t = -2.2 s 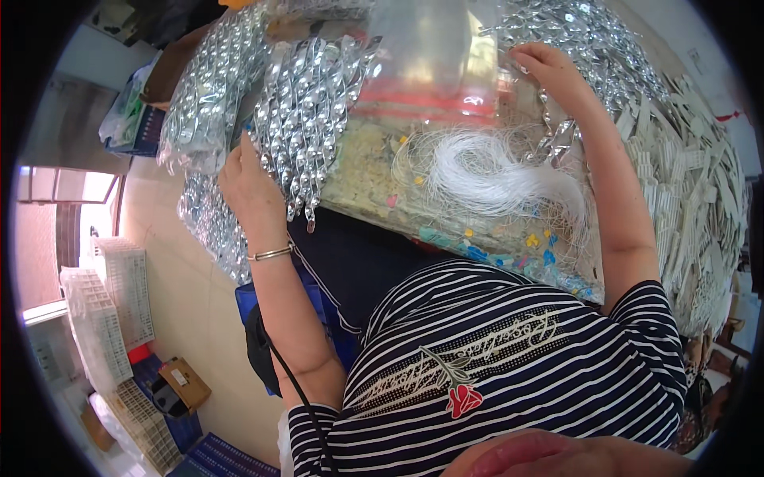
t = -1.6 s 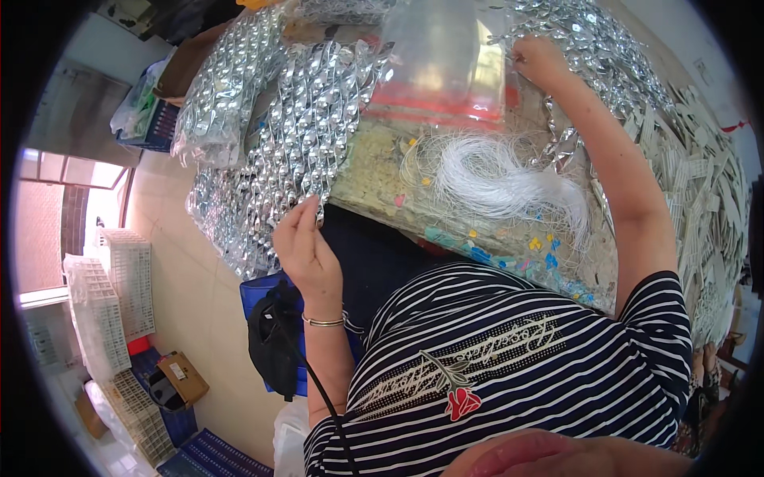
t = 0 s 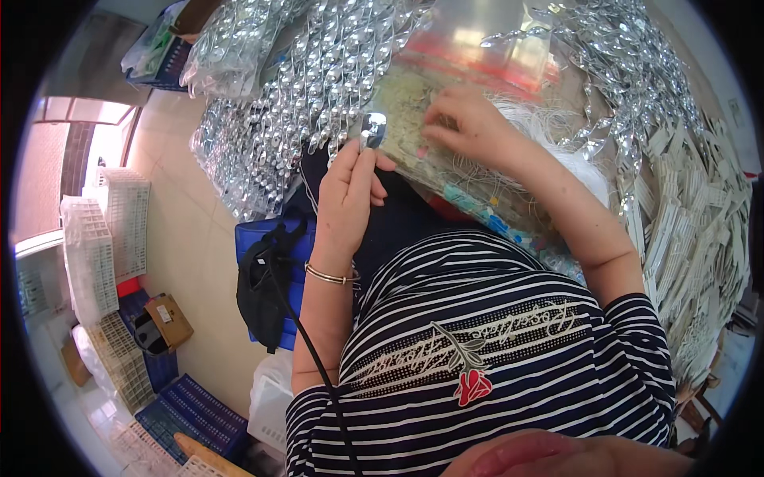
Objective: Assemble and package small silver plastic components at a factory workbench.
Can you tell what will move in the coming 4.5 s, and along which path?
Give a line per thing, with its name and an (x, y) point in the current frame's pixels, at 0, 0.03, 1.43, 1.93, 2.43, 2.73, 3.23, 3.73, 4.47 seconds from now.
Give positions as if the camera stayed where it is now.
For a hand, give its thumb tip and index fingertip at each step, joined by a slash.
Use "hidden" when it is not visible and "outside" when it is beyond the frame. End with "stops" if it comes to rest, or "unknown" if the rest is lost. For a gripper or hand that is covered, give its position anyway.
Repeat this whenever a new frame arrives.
silver twisted spiral rod: (369, 141) (369, 142) (384, 130) (369, 126) (339, 130) (373, 135) (361, 140) (375, 137) (327, 143)
thin white string: hidden hidden (476, 106) (464, 106) (446, 100) (451, 99) (453, 103) (469, 93) (488, 91)
left hand: (368, 152)/(385, 157) (369, 154)/(385, 158) (425, 123)/(409, 89) (420, 124)/(426, 121) (378, 126)/(377, 125) (402, 137)/(395, 137) (389, 145)/(385, 143) (404, 134)/(392, 109) (399, 157)/(398, 140)
right hand: (432, 131)/(435, 120) (432, 136)/(436, 125) (489, 94)/(482, 103) (495, 94)/(493, 101) (509, 71)/(504, 67) (498, 84)/(494, 74) (515, 72)/(510, 65) (530, 69)/(523, 52) (561, 56)/(551, 40)

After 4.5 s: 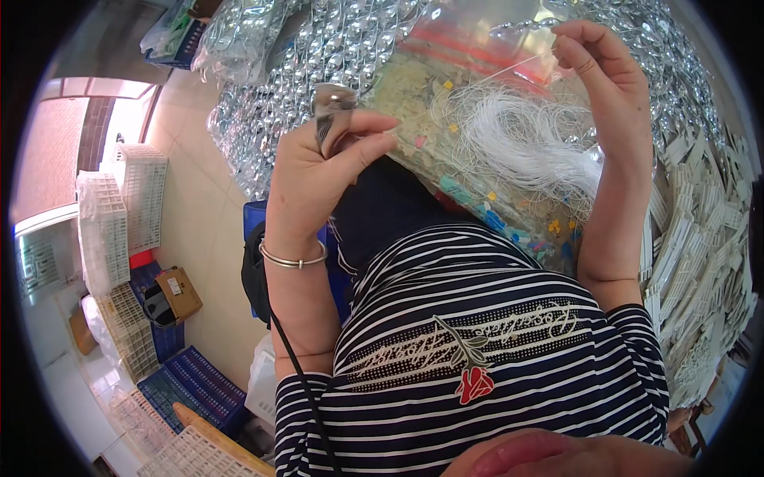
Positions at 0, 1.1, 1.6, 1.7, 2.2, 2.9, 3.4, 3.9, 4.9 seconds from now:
silver twisted spiral rod: (326, 129) (377, 130) (411, 120) (415, 121) (418, 124) (424, 146) (326, 228) (337, 220) (345, 269)
thin white string: (483, 80) (448, 126) (455, 96) (455, 97) (452, 100) (449, 113) (455, 129) (432, 147) (424, 124)
left hand: (387, 146)/(388, 128) (419, 146)/(411, 126) (421, 135)/(419, 99) (422, 135)/(420, 100) (431, 143)/(426, 105) (440, 161)/(441, 114) (429, 179)/(442, 141) (440, 163)/(445, 149) (375, 151)/(380, 142)
right hand: (567, 47)/(557, 29) (461, 127)/(460, 126) (477, 109)/(473, 106) (475, 108)/(475, 106) (471, 113)/(474, 109) (466, 117)/(465, 110) (462, 106)/(455, 112) (438, 143)/(435, 151) (480, 111)/(475, 106)

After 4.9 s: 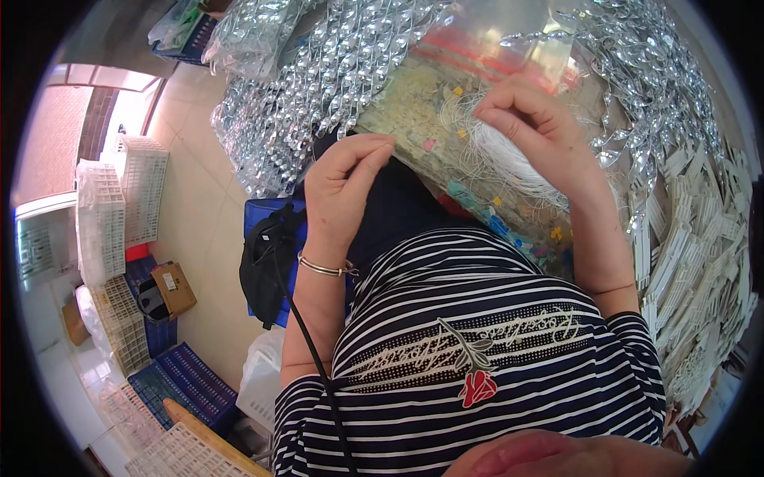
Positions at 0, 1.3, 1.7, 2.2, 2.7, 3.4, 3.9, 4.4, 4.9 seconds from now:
silver twisted spiral rod: (351, 270) (344, 207) stops
thin white string: (434, 129) (469, 133) (461, 143) (461, 139) (456, 146) (460, 146) (459, 151) (458, 144) (452, 144)
left hand: (384, 154)/(390, 144) (439, 165)/(446, 162) (445, 158)/(453, 151) (452, 160)/(458, 153) (449, 161)/(456, 155) (451, 167)/(457, 162) (452, 171)/(458, 166) (448, 154)/(454, 149) (440, 155)/(444, 148)
right hand: (489, 118)/(485, 113) (501, 106)/(490, 100) (478, 131)/(472, 132) (476, 128)/(466, 131) (473, 125)/(453, 135) (470, 131)/(464, 135) (466, 140)/(462, 143) (467, 141)/(463, 141) (467, 140)/(451, 136)

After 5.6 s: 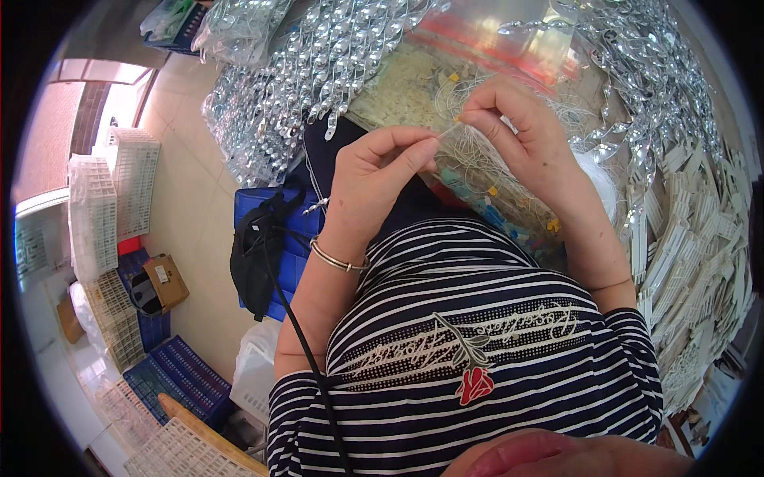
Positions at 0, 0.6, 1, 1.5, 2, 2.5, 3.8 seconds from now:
thin white string: (449, 130) (446, 128) (421, 129) (417, 130) hidden hidden hidden
left hand: (428, 146)/(432, 137) (429, 144)/(431, 133) (414, 137)/(422, 134) (409, 136)/(419, 137) (395, 143)/(403, 139) (381, 127)/(386, 132) (394, 134)/(394, 135)
right hand: (472, 121)/(475, 115) (468, 121)/(459, 130) (441, 151)/(437, 142) (432, 153)/(429, 143) (413, 166)/(405, 152) (388, 147)/(394, 132) (400, 131)/(406, 129)

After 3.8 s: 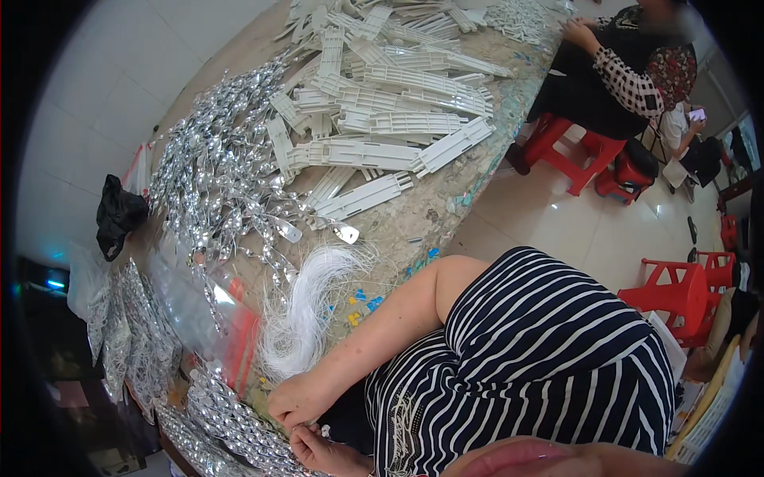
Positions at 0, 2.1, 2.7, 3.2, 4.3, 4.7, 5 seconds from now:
left hand: (295, 430)/(298, 427) (292, 434)/(299, 431) (294, 435)/(302, 433) (298, 424)/(300, 420) (298, 420)/(297, 417) (302, 417)/(300, 417) (303, 415)/(298, 416)
right hand: (293, 427)/(293, 420) (311, 436)/(298, 432) (305, 433)/(296, 427) (295, 415)/(293, 411) (283, 409)/(283, 408) (291, 409)/(287, 411) (293, 406)/(288, 407)

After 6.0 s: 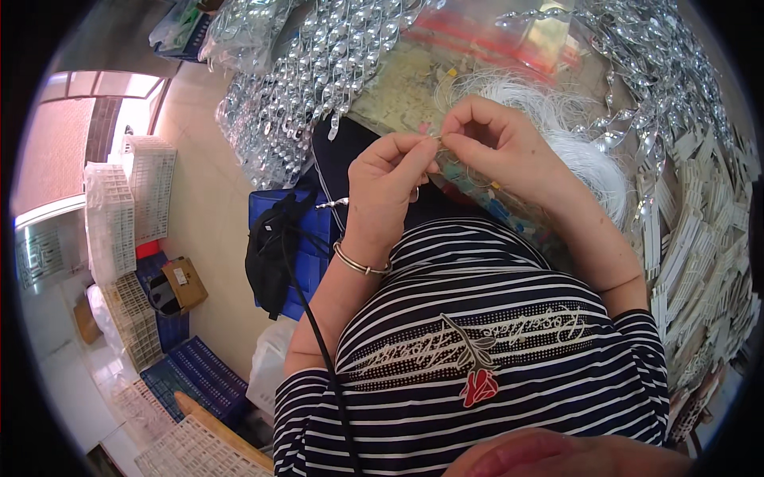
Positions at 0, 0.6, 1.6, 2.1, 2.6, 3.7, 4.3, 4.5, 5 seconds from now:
silver twisted spiral rod: (340, 202) (339, 201) hidden hidden hidden (330, 210) (327, 216) stops
thin white string: (438, 138) (438, 139) hidden hidden hidden (453, 139) stops
left hand: (428, 144)/(432, 146) (432, 150)/(432, 146) (423, 145)/(426, 138) (410, 145)/(412, 138) (419, 153)/(418, 144) (449, 155)/(452, 148) (443, 154)/(448, 151) stops
right hand: (450, 145)/(450, 141) (448, 136)/(445, 137) (440, 128)/(431, 130) (436, 133)/(432, 137) (444, 129)/(440, 138) (460, 127)/(459, 132) (461, 133)/(459, 137) (463, 131)/(461, 135) (466, 125)/(466, 128)

